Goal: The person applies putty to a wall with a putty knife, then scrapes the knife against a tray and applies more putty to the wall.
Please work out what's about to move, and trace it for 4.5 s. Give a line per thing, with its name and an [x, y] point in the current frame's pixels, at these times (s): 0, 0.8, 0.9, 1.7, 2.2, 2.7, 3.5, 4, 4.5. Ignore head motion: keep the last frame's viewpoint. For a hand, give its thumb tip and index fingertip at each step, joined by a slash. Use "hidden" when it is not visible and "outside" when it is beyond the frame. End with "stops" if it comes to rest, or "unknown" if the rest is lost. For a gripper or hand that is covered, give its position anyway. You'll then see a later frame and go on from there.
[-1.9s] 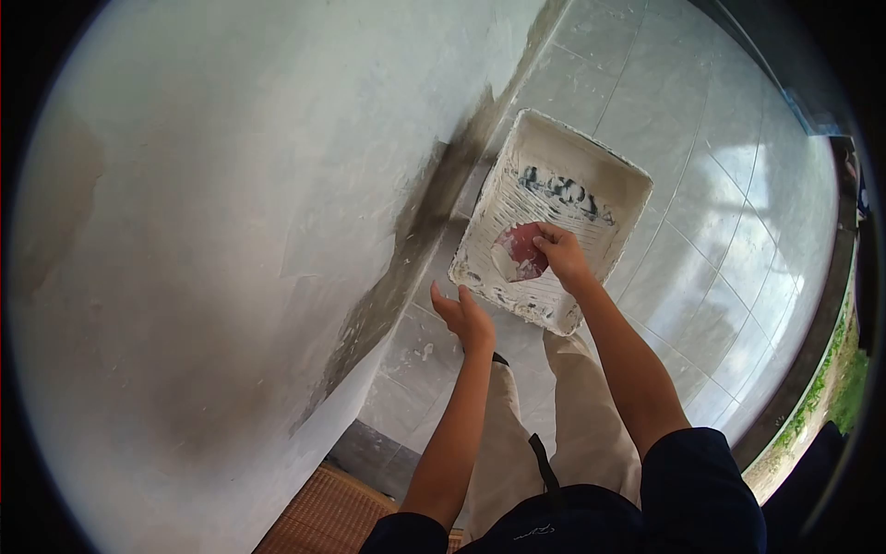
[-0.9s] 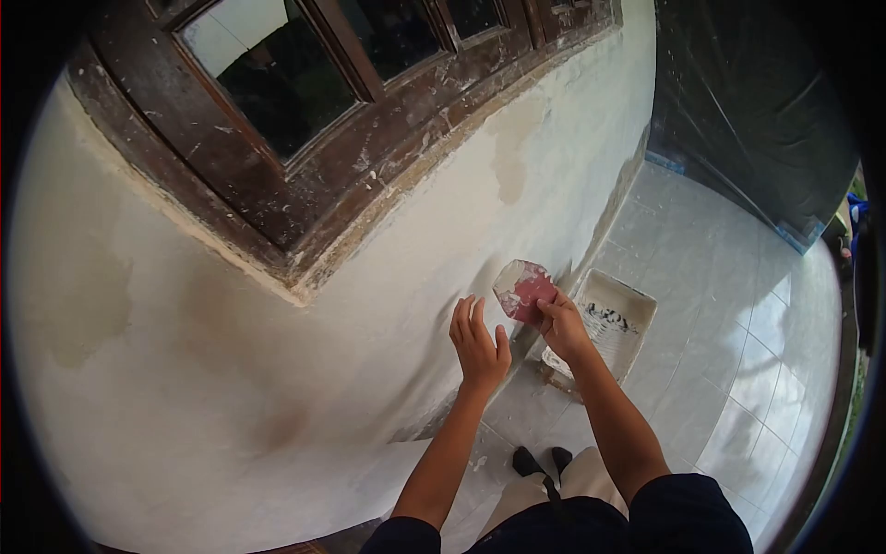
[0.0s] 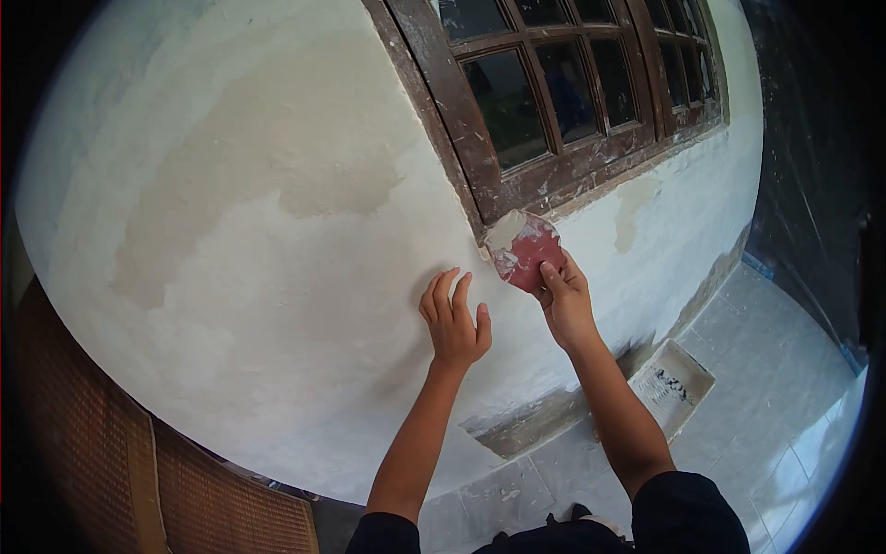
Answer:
red putty knife: [523, 251] [269, 235] [267, 237] [255, 284] [281, 188] [274, 201] [284, 186] [326, 134] [321, 155]
left hand: [483, 303]/[464, 274] [222, 247]/[199, 224] [225, 249]/[198, 229] [212, 253]/[185, 240] [238, 225]/[216, 208] [239, 225]/[217, 208] unknown
right hand: [545, 263]/[535, 243] [288, 273]/[274, 245] [277, 273]/[261, 244] [276, 304]/[259, 280] [297, 174]/[278, 137] [299, 192]/[273, 151] [310, 174]/[288, 131] [346, 132]/[345, 86] [343, 145]/[338, 99]

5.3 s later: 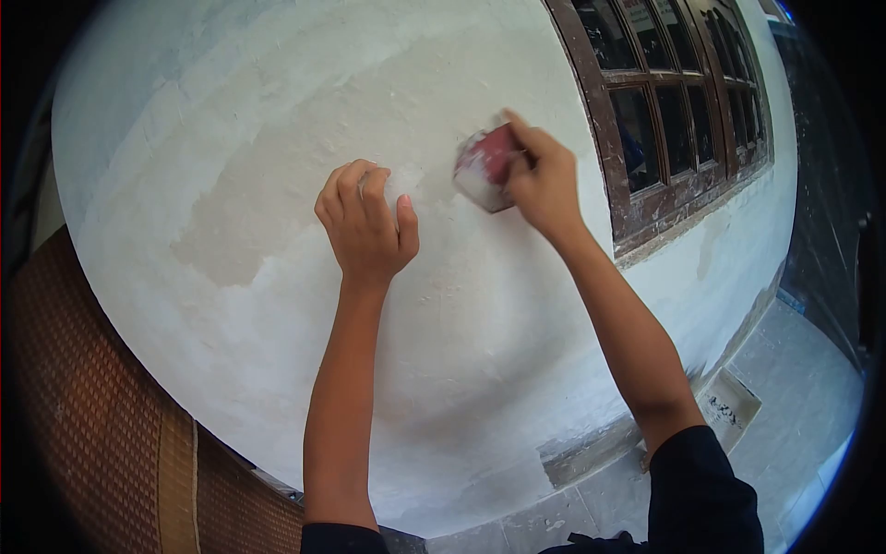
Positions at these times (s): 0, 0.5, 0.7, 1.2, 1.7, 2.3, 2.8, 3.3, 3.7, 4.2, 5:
red putty knife: [487, 166] [477, 188] [512, 157] [537, 125] [496, 158] [504, 146] [470, 160] [592, 191] [674, 260] [747, 318] [756, 360]
right hand: [522, 155]/[507, 112] [510, 183]/[489, 139] [546, 157]/[541, 108] [566, 128]/[569, 85] [527, 151]/[523, 109] [534, 147]/[535, 103] [507, 156]/[498, 110] [615, 188]/[620, 161] [693, 255]/[691, 238] [758, 318]/[756, 310] [764, 361]/[762, 354]

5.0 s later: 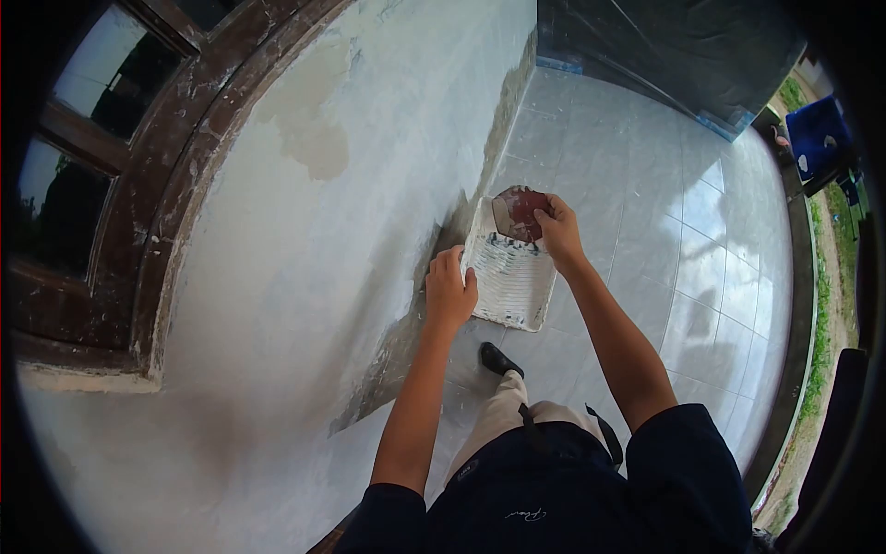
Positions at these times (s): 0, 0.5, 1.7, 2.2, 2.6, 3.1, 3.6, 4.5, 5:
red putty knife: [519, 213] [527, 210] [538, 227] [538, 225] [540, 226] [537, 235] [534, 225] [528, 244] [518, 259]
left hand: [468, 271]/[460, 247] [481, 260]/[472, 243] [503, 306]/[471, 300] [492, 314]/[464, 327] [487, 303]/[465, 323] [488, 298]/[470, 318] [488, 303]/[468, 322] stops
right hand: [535, 211]/[529, 199] [538, 207]/[532, 199] [546, 228]/[539, 221] [544, 227]/[540, 222] [545, 227]/[544, 222] [541, 230]/[542, 223] [540, 226]/[537, 215] [535, 234]/[532, 228] [525, 251]/[522, 245]

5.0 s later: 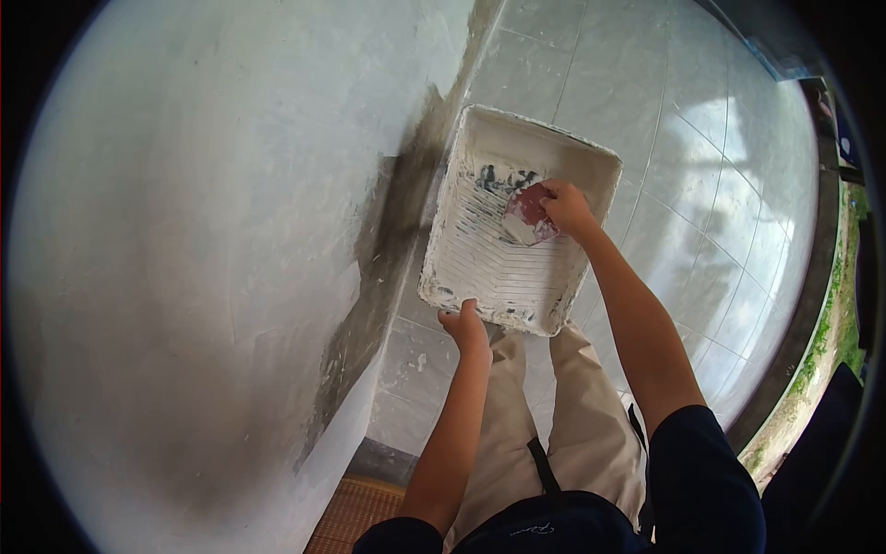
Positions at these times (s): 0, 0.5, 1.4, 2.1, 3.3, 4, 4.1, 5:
red putty knife: [530, 213] [501, 236] [183, 553] hidden hidden hidden hidden hidden
left hand: [473, 296]/[446, 304] [447, 300]/[393, 292] outside unknown
right hand: [544, 202]/[537, 188] [519, 221]/[502, 207] outside/[148, 533] unknown

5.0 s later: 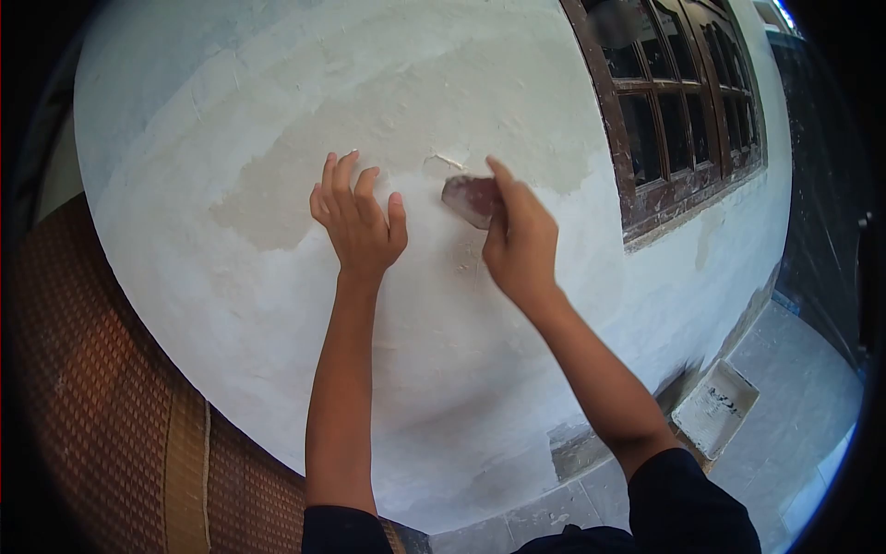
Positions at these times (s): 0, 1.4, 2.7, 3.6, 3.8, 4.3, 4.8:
red putty knife: [471, 199] [496, 116] [469, 138] [469, 135] [453, 152] [472, 140] [490, 115]
left hand: [389, 192]/[368, 165] [405, 183]/[386, 157] [404, 182]/[384, 154] unknown
right hand: [499, 216]/[488, 168] [522, 115]/[515, 75] [492, 121]/[459, 94] [496, 127]/[483, 92] [490, 138]/[477, 100] [504, 123]/[484, 92] [510, 110]/[495, 84]

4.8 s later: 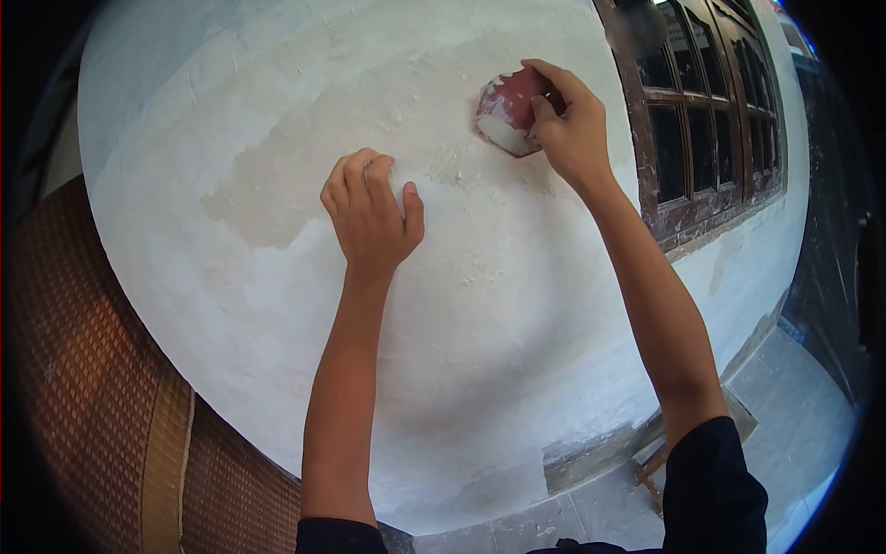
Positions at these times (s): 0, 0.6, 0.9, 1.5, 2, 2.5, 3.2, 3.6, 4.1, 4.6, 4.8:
red putty knife: [512, 112] [487, 130] [491, 142] [509, 131] [493, 145] [485, 143] [483, 110] [465, 133] [465, 131] [495, 127] [526, 105]
right hand: [535, 108]/[520, 78] [518, 113]/[499, 81] [524, 114]/[508, 83] [536, 122]/[521, 88] [534, 127]/[517, 89] [524, 119]/[508, 82] [507, 103]/[482, 67] [493, 102]/[460, 72] [496, 98]/[466, 67] [527, 112]/[511, 76] [544, 108]/[535, 70]

